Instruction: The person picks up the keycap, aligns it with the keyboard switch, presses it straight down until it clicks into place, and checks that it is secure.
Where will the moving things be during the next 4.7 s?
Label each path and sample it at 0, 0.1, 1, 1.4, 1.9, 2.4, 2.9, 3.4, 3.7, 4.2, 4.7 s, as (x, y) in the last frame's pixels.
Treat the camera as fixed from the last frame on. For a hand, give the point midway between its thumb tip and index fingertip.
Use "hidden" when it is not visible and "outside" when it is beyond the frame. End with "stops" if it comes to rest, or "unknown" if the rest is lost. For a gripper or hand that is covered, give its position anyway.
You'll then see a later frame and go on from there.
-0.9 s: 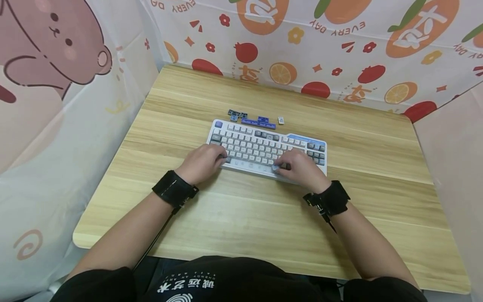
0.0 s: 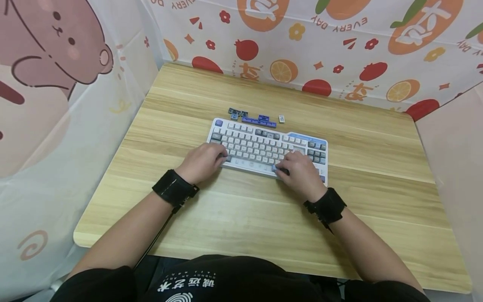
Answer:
purple spacebar keycap: (259, 122) (259, 122) (259, 122) (259, 122) (259, 122) (262, 125) (271, 117) (272, 142) (264, 153) (262, 157) (261, 157)
left hand: (213, 159) (213, 159) (214, 157) (228, 127) (237, 116) (238, 117) (243, 111) (244, 134) (238, 145) (237, 153) (247, 144)
right hand: (263, 170) (263, 170) (262, 174) (261, 174) (262, 176) (267, 182) (268, 174) (275, 146) (265, 159) (264, 162) (243, 170)

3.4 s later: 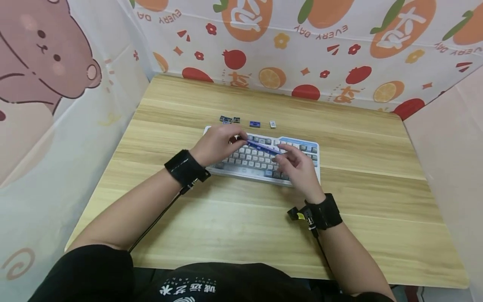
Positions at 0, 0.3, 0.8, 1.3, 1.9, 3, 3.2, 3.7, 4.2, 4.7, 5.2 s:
purple spacebar keycap: (262, 148) (254, 159) (253, 163) (250, 164) (251, 165) (245, 167) (241, 170) (242, 170) (241, 170) stops
left hand: (234, 141) (228, 153) (227, 160) (237, 151) (242, 166) (223, 165) (219, 166) (218, 169) stops
right hand: (265, 152) (255, 165) (255, 167) (235, 176) (230, 178) (247, 169) (245, 171) stops

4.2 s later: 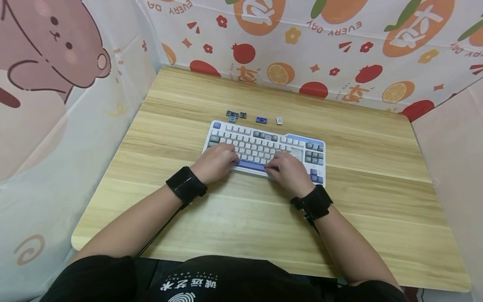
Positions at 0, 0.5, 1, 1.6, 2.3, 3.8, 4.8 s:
white keycap: (279, 121) (279, 121) (279, 121) (279, 121) (278, 124) (272, 158) (303, 153)
left hand: (222, 164) (223, 164) (221, 163) (222, 164) (221, 165) (257, 155) (256, 161)
right hand: (252, 170) (252, 169) (252, 169) (251, 170) (265, 125) (259, 159) (290, 154)

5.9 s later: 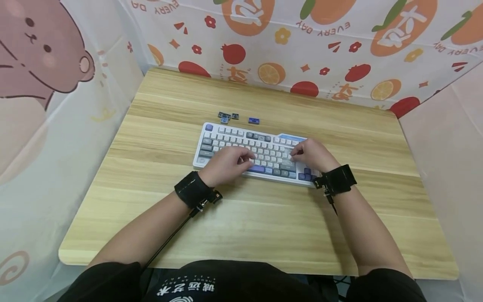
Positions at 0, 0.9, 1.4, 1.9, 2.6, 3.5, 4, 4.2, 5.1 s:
wide purple keycap: (254, 121) (254, 121) (258, 126) (255, 123) (253, 144) (257, 146) (285, 140) (291, 150) (290, 151)
left hand: (242, 163) (229, 169) (229, 170) (232, 158) (238, 143) (241, 147) (241, 145) (242, 147) (242, 153)
right hand: (279, 159) (241, 128) (249, 131) (246, 125) (246, 140) (247, 146) (273, 143) (281, 150) (278, 151)

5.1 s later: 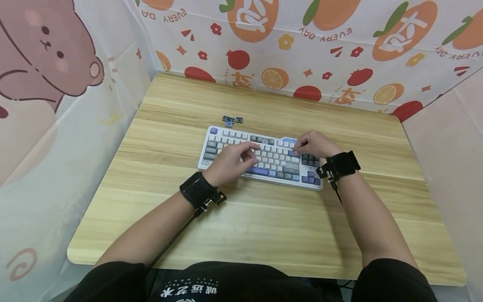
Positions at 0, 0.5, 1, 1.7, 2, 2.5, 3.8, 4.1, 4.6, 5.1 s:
small gray keycap: (239, 120) (239, 120) (239, 120) (235, 121) (242, 119) (247, 134) (251, 146) (236, 147) (205, 161) (203, 164)
left hand: (246, 155) (246, 157) (239, 174) (236, 177) (237, 177) (239, 177) (240, 145) (223, 141) (208, 130) (207, 133)
right hand: (282, 154) (287, 150) (271, 144) (227, 128) (229, 125) (234, 137) (239, 147) (223, 149) (193, 164) (197, 164)

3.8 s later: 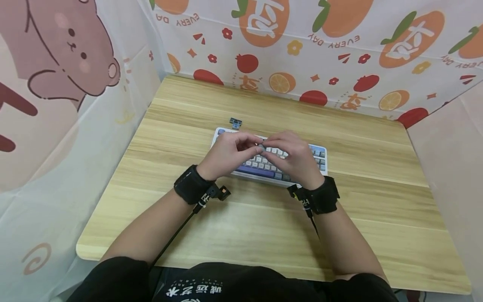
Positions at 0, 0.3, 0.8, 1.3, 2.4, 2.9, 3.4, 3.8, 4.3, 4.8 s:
small gray keycap: (262, 148) (246, 148) (214, 161) stops
light blue keycap: (235, 126) (235, 126) (235, 126) (235, 126) (235, 126) (242, 127) (242, 123) (246, 133) (254, 138) (256, 141)
left hand: (250, 147) (234, 142) (220, 131) (218, 135) (212, 138) (215, 140) (220, 133) (235, 137) (241, 143) (241, 139)
right hand: (249, 149) (233, 150) (201, 164) (206, 165) (220, 125) (230, 128) (234, 126) (241, 136) (242, 138) (242, 140)

